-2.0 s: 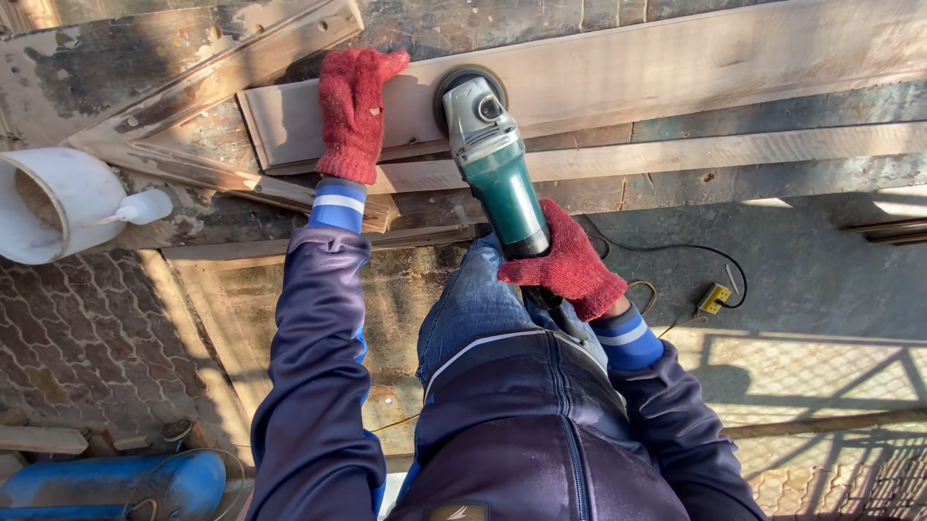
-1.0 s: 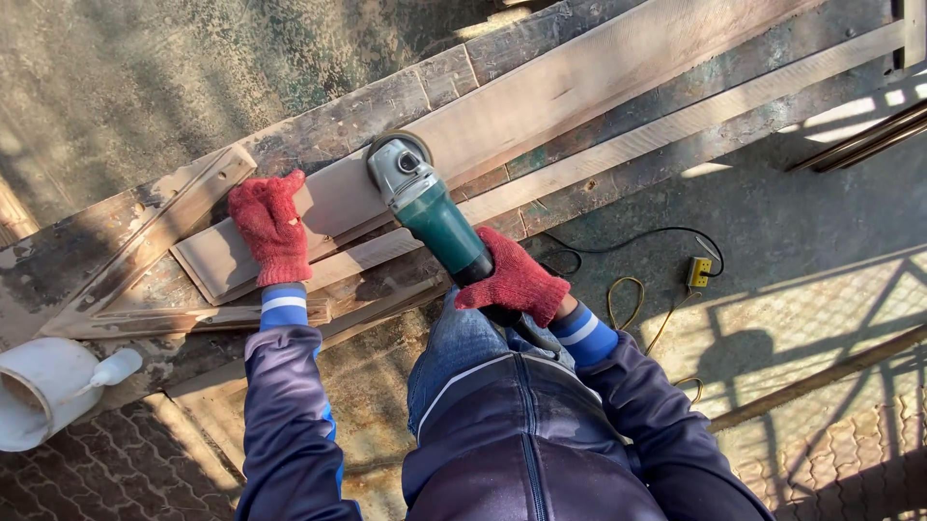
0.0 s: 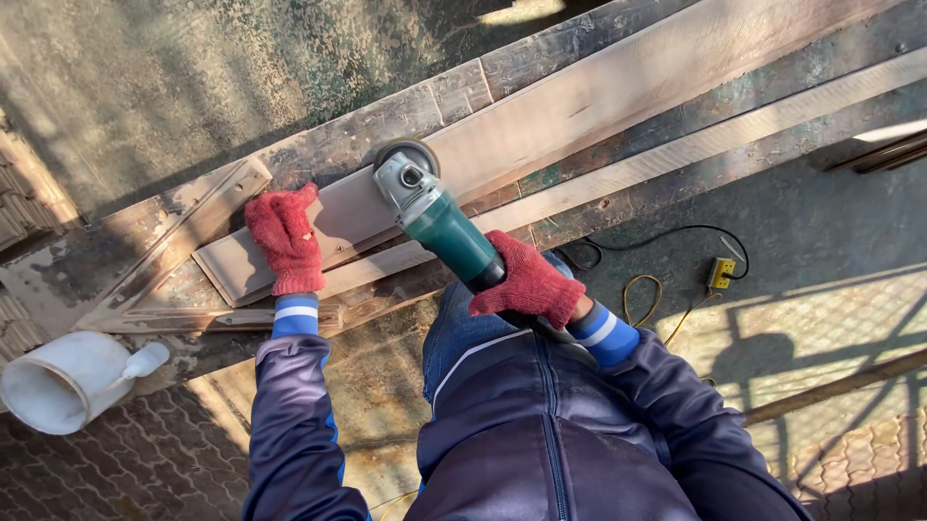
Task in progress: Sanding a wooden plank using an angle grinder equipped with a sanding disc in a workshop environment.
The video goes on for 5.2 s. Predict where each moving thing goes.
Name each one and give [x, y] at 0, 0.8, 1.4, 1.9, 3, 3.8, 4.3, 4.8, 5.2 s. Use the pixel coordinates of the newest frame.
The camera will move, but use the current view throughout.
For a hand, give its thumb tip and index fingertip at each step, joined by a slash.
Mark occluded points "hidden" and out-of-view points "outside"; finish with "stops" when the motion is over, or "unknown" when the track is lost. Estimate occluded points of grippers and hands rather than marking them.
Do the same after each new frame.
green angle grinder: [440, 224] [448, 228] outside outside outside outside outside outside [854, 294]
wide wooden plank: [536, 127] [541, 127] [566, 127] [558, 118] outside [558, 133] [567, 141] [572, 141] [542, 167]
left hand: [297, 193]/[315, 199] [309, 191]/[317, 200] [447, 173]/[436, 153] [653, 131]/[638, 30] [664, 37]/[555, 21] [468, 167]/[469, 167] [455, 223]/[420, 197] [525, 160]/[505, 130] [237, 274]/[212, 275]
right hand: [470, 312]/[477, 247] [477, 312]/[481, 248] [840, 283]/[860, 207] outside outside outside/[919, 138] outside outside [814, 294]/[787, 233]

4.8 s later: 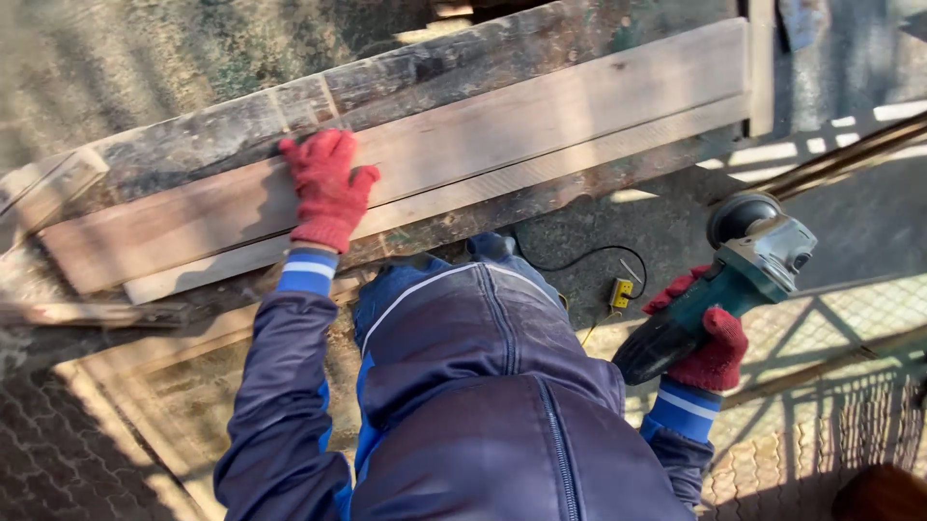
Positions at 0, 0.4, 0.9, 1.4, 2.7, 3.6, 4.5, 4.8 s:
green angle grinder: [721, 289] [617, 304] [497, 272] [354, 298] [247, 256] [122, 276] [243, 243] [279, 235]
wide wooden plank: [413, 152] [376, 150] stops
left hand: [376, 167]/[356, 137] [76, 261]/[43, 259] unknown
right hand: [711, 320]/[701, 271] [587, 302]/[580, 249] [497, 311]/[483, 257] [350, 345]/[349, 289] [241, 354]/[275, 323] [157, 376]/[186, 325] [240, 355]/[277, 309] [266, 344]/[301, 311]

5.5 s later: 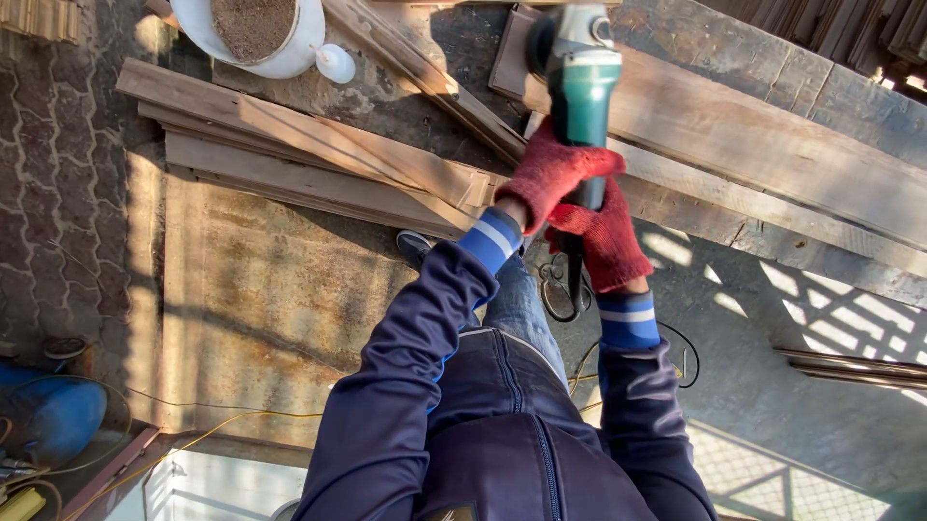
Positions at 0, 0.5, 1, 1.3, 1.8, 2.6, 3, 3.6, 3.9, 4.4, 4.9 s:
green angle grinder: [581, 94] [552, 88] [679, 150] [578, 105] [700, 165] [551, 134] [591, 146] [539, 127] [600, 144] [707, 178] [597, 103]
left hand: [621, 158]/[592, 122] [601, 151]/[569, 116] [696, 214]/[667, 174] [625, 169]/[589, 135] [715, 230]/[682, 187] [593, 192]/[566, 156] [628, 206]/[604, 166] [587, 183]/[558, 148] [645, 202]/[616, 165] [713, 246]/[685, 204] [639, 168]/[607, 131]
right hand: [536, 217]/[565, 179] [513, 213]/[546, 174] [610, 241]/[635, 223] [542, 222]/[571, 188] [629, 260]/[651, 240] [528, 249]/[553, 210] [549, 256]/[578, 219] [527, 238]/[548, 204] [563, 254]/[589, 218] [625, 262]/[649, 248] [551, 225]/[581, 186]

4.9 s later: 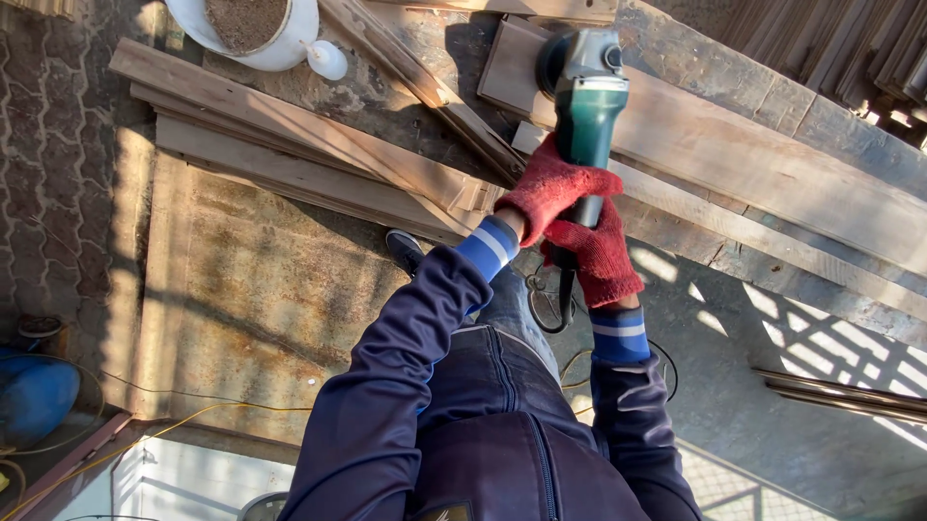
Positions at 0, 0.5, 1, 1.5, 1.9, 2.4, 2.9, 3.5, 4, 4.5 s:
green angle grinder: [587, 116] [580, 105] [710, 170] [610, 132] [530, 101] [581, 123] [678, 183] [544, 148] [525, 139] [590, 156]
wide wooden plank: [768, 164] [768, 164] [768, 164] [768, 164] [768, 164] [768, 164] [768, 164] [768, 164] [799, 164] [780, 191]
left hand: [624, 183]/[596, 145] [612, 173]/[592, 135] [713, 233]/[684, 192] [642, 200]/[613, 160] [569, 162]/[544, 127] [609, 189]/[589, 150] [684, 248]/[659, 204] [572, 212]/[556, 171] [553, 215]/[552, 163] [600, 225]/[603, 178]
right hand: [535, 233]/[567, 197] [537, 225]/[565, 189] [633, 252]/[656, 238] [551, 241]/[584, 210] [497, 219]/[525, 181] [533, 235]/[563, 206] [599, 267]/[624, 250] [507, 250]/[539, 219] [741, 162]/[800, 130] [753, 169]/[814, 147]

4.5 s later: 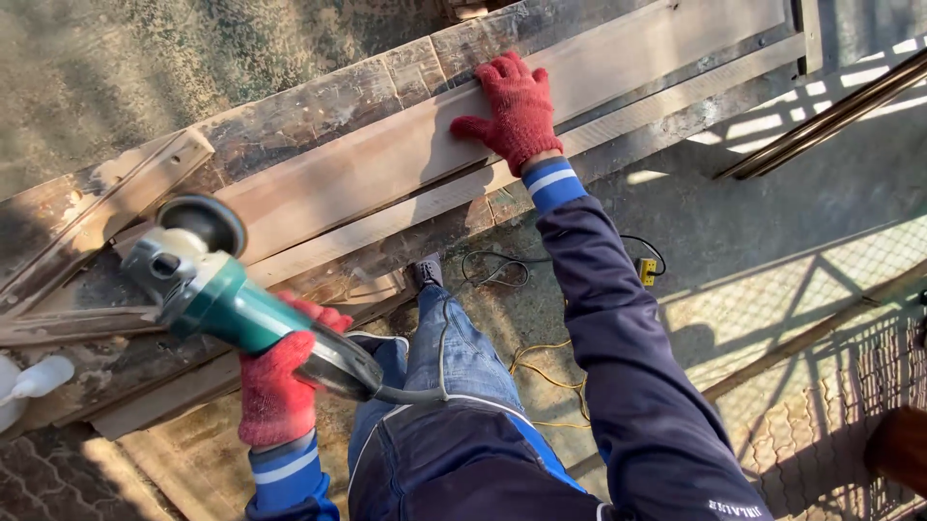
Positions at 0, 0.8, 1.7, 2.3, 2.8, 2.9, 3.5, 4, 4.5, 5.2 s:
green angle grinder: [239, 308] [372, 215] [256, 269] [193, 292] [355, 217] [370, 212] [228, 274] [182, 314] [345, 249] [200, 316]
wide wooden plank: [485, 127] [454, 118] stops
left hand: [304, 343]/[285, 297] [427, 255]/[398, 222] [314, 297]/[297, 265] [264, 303]/[238, 282] [405, 255]/[381, 226] [417, 254]/[392, 222] [298, 292]/[275, 269] [263, 314]/[240, 299] [400, 280]/[371, 249] [280, 316]/[250, 302]
right hand: [454, 126]/[477, 70] [388, 329]/[410, 279] [284, 375]/[305, 304] [258, 399]/[245, 298] [389, 319]/[402, 256] [396, 316]/[413, 256] [282, 377]/[279, 299] [249, 403]/[229, 311] [362, 353]/[384, 293] [255, 415]/[241, 310]

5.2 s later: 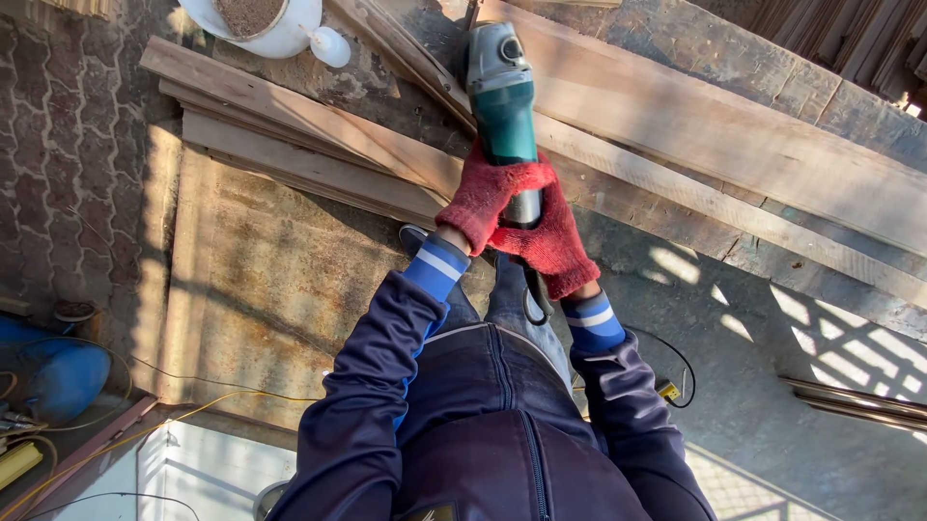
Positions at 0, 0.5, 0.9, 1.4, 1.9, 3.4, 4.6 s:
green angle grinder: [504, 116] [653, 160] [659, 157] [514, 82] [585, 112] [746, 186] [870, 354]
wide wooden plank: [768, 156] [768, 156] [768, 156] [768, 156] [768, 156] [768, 156] [784, 180]
left hand: [553, 174]/[527, 142] [676, 222]/[651, 180] [682, 220]/[657, 181] [563, 136]/[535, 111] [622, 176]/[594, 140] [768, 250]/[732, 211] [734, 136]/[717, 108]
right hand: [475, 228]/[531, 141] [589, 248]/[640, 211] [592, 247]/[641, 209] [488, 205]/[540, 113] [539, 227]/[592, 161] [671, 270]/[720, 236] [781, 386]/[794, 341]

